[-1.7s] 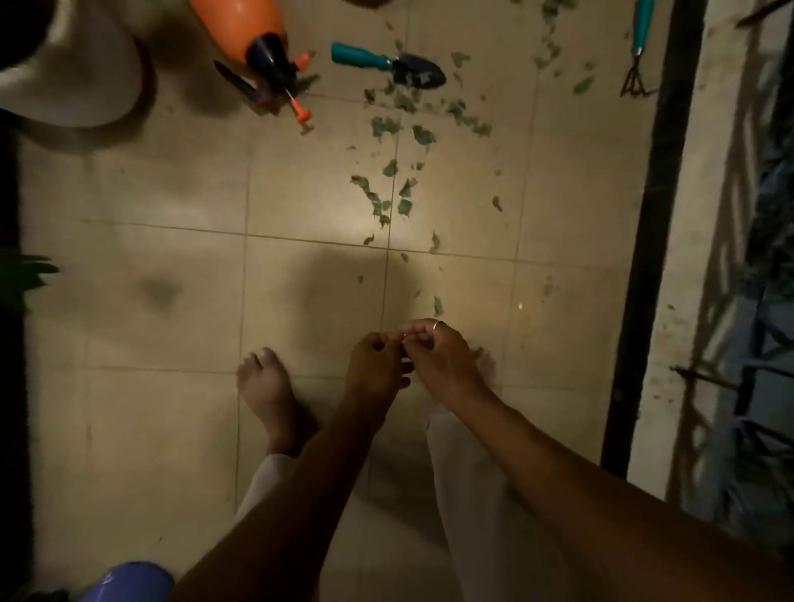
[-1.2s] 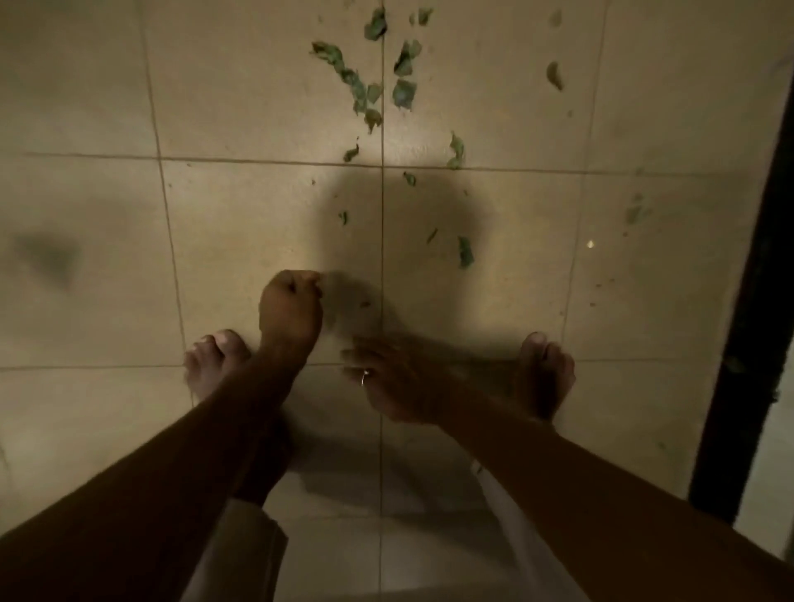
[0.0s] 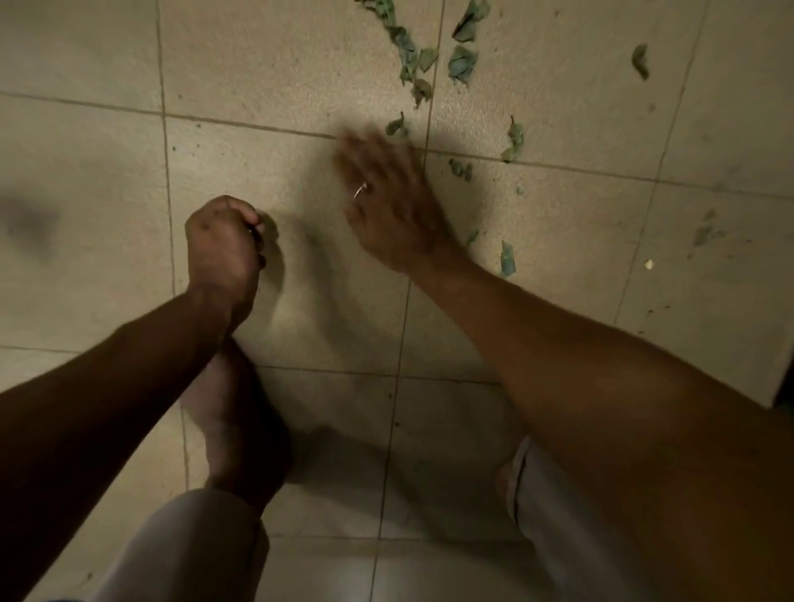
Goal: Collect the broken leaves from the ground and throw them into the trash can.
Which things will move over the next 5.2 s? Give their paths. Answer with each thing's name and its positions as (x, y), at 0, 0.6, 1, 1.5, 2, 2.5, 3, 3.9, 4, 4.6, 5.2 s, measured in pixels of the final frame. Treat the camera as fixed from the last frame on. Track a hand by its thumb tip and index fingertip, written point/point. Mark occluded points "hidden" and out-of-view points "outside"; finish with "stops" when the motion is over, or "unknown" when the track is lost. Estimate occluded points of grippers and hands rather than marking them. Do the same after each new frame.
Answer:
broken green leaves: (424, 68) (424, 68) (424, 68) (424, 68) (442, 39) (453, 17) (453, 17) (453, 17) (453, 17) outside outside
left hand: (235, 226)/(258, 219) (265, 170)/(292, 161) (313, 188)/(340, 179) (400, 155)/(427, 157) (413, 175)/(388, 162) (410, 159)/(397, 151) (478, 81)/(461, 70) outside outside outside outside
right hand: (350, 199)/(343, 148) (338, 235)/(313, 192) (466, 355)/(431, 342) (453, 217)/(431, 176) (474, 123)/(448, 88) outside (559, 27)/(540, 34) outside outside outside outside

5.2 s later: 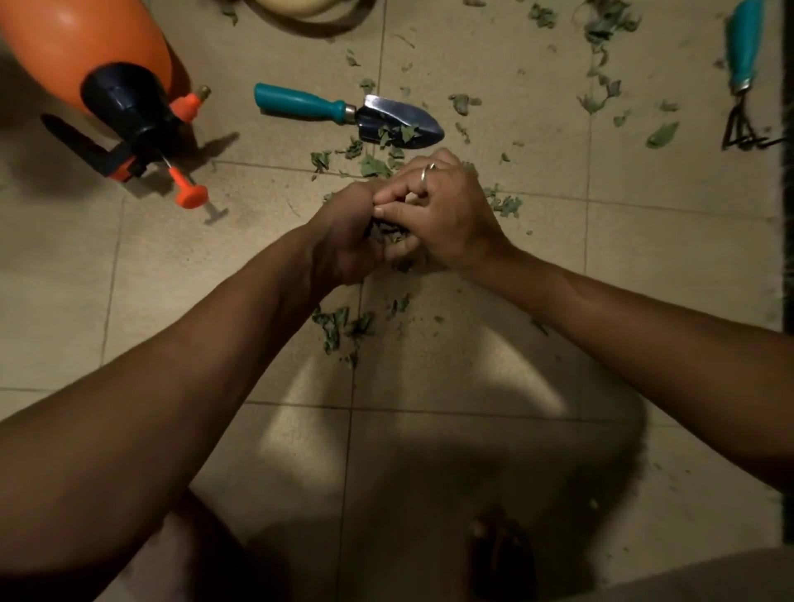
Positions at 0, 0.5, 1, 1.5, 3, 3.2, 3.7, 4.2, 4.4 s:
broken green leaves: (387, 231) (339, 225) (354, 217) (374, 226) (365, 223) (331, 225) (326, 210) (349, 213) (313, 209)
left hand: (398, 186)/(423, 187) (340, 153)/(343, 193) (344, 138)/(356, 187) (365, 146)/(391, 192) (365, 152)/(385, 191) (319, 153)/(339, 191) (317, 141)/(328, 180) (316, 145)/(376, 170) (297, 143)/(323, 179)
right hand: (377, 207)/(377, 195) (410, 244)/(396, 201) (410, 188)/(399, 177) (387, 218)/(378, 214) (382, 181)/(378, 194) (363, 193)/(360, 158) (370, 180)/(361, 165) (340, 180)/(344, 169) (366, 159)/(353, 152)

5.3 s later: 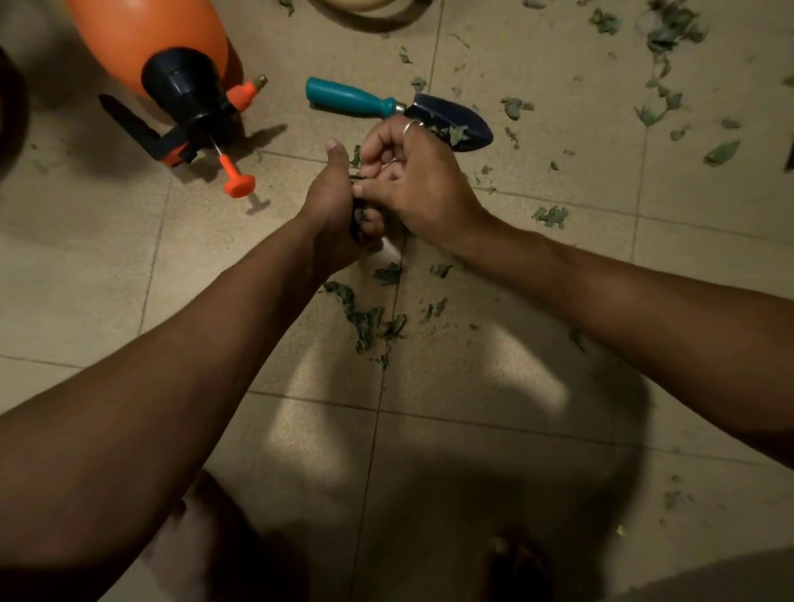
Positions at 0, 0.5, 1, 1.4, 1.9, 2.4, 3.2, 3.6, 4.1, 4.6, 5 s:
broken green leaves: (357, 216) (359, 211) (371, 226) (373, 214) (374, 220) (337, 211) (357, 205) (372, 211) (348, 194) (321, 215) (322, 224)
left hand: (330, 141)/(393, 179) (353, 147)/(381, 184) (368, 153)/(381, 191) (360, 143)/(390, 181) (368, 156)/(411, 172) (325, 162)/(341, 194) (356, 141)/(387, 159) (375, 165)/(403, 162) (350, 168)/(364, 165) (320, 137)/(329, 171) (310, 136)/(325, 174)
right hand: (362, 187)/(372, 161) (402, 159)/(390, 157) (443, 153)/(441, 154) (413, 149)/(415, 134) (370, 201)/(370, 187) (359, 185)/(347, 168) (356, 178)/(351, 173) (357, 198)/(361, 186) (372, 164)/(373, 160) (358, 357)/(328, 313) (365, 279)/(358, 290)

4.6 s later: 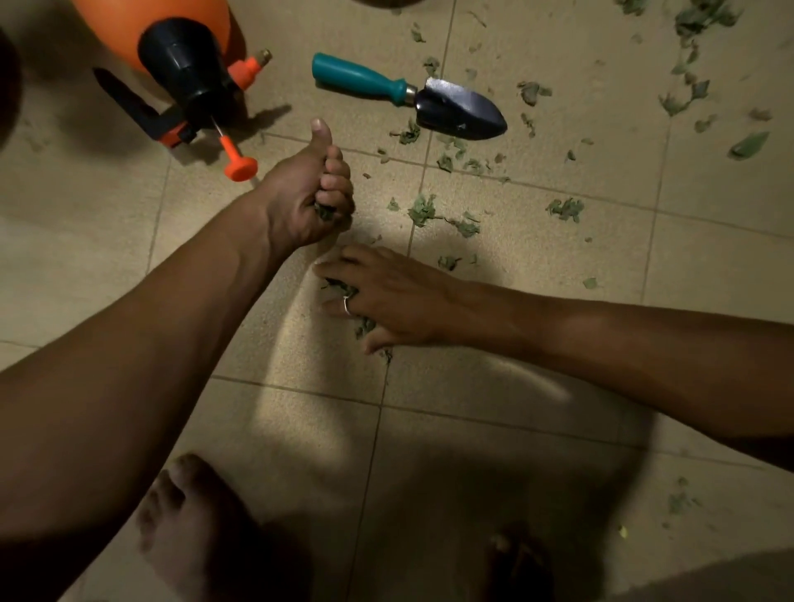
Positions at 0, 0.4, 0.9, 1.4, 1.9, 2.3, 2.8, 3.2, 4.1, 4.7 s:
broken green leaves: (325, 202) (326, 211) (380, 206) (340, 211) (336, 202) (366, 204) (379, 221) (361, 224) (342, 210) (353, 215)
left hand: (325, 120)/(334, 155) (315, 118)/(330, 159) (384, 163)/(411, 165) (341, 127)/(353, 161) (340, 138)/(358, 158) (361, 139)/(388, 157) (386, 162)/(419, 169) (395, 131)/(402, 183) (329, 124)/(341, 160) (337, 125)/(352, 164)
right hand: (361, 351)/(330, 304) (370, 271)/(362, 281) (369, 184)/(362, 177) (384, 244)/(398, 186) (410, 267)/(409, 274) (392, 168)/(393, 158) (390, 202)/(366, 200) (377, 283)/(379, 211) (447, 239)/(502, 152) (467, 177)/(503, 122)

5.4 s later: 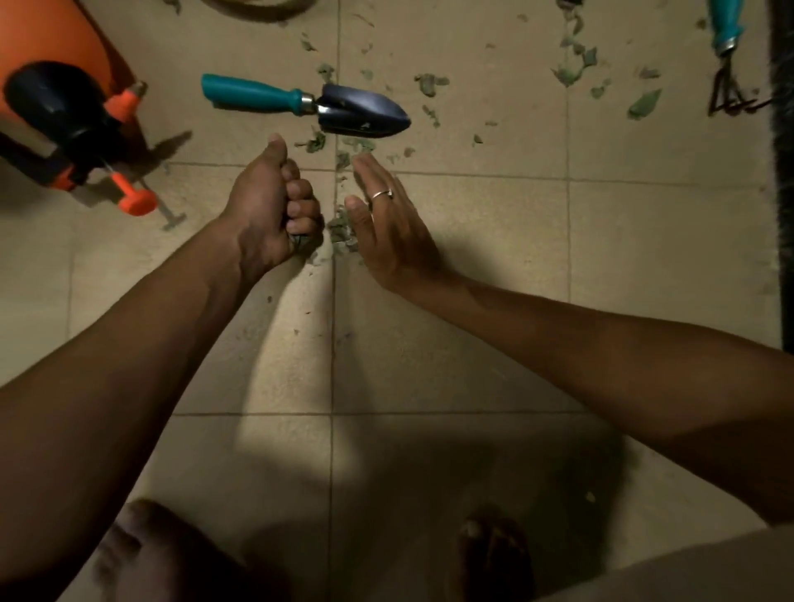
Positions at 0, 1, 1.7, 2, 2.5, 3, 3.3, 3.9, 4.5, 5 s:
broken green leaves: (298, 236) (188, 271) (232, 271) (233, 272) (244, 269) (246, 265) (247, 259) (260, 254) (299, 217) (289, 222)
garden trowel with teal handle: (308, 103) (308, 103) (297, 96) (269, 92) stops
left hand: (276, 143)/(287, 178) (156, 192)/(156, 221) (213, 201)/(210, 227) (214, 197)/(213, 229) (228, 192)/(223, 221) (229, 187)/(231, 216) (235, 188)/(232, 212) (241, 181)/(242, 204) (276, 164)/(325, 165) (285, 160)/(319, 161)
right hand: (354, 196)/(362, 159) (255, 259)/(240, 207) (308, 154)/(313, 111) (291, 151)/(279, 132) (345, 200)/(345, 136) (267, 174)/(273, 122) (316, 238)/(272, 175) (315, 204)/(306, 207) (277, 190)/(272, 172) (273, 203)/(278, 216)

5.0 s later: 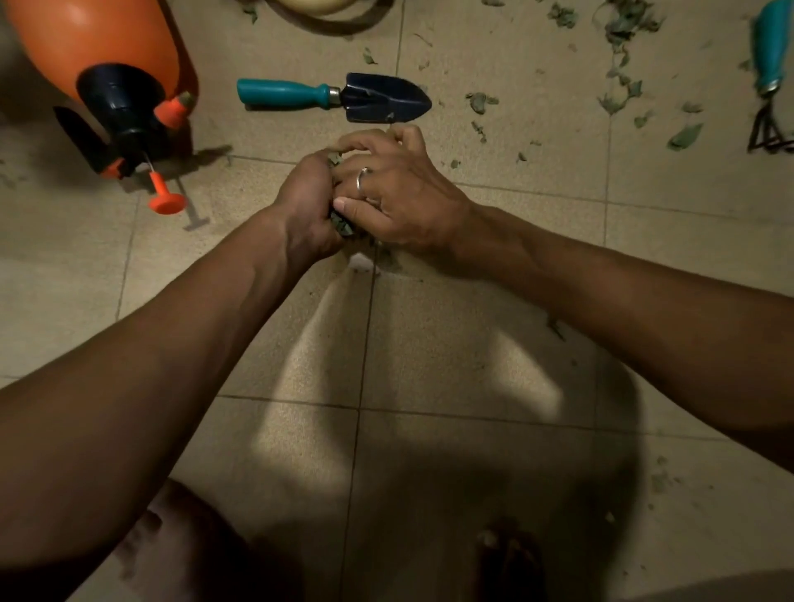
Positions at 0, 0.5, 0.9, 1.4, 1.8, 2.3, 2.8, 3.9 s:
broken green leaves: (342, 218) (323, 228) (309, 221) (266, 223) (268, 224) (276, 222) (315, 211) (278, 235)
left hand: (344, 160)/(375, 165) (336, 161)/(338, 182) (313, 152)/(312, 171) (252, 155)/(257, 173) (252, 151)/(258, 172) (268, 144)/(276, 169) (317, 138)/(319, 165) (267, 160)/(272, 183)
right hand: (335, 198)/(334, 211) (370, 174)/(352, 160) (376, 177)/(382, 138) (330, 215)/(362, 122) (312, 213)/(300, 204) (461, 123)/(457, 92) (448, 140)/(440, 118) (347, 176)/(319, 155)

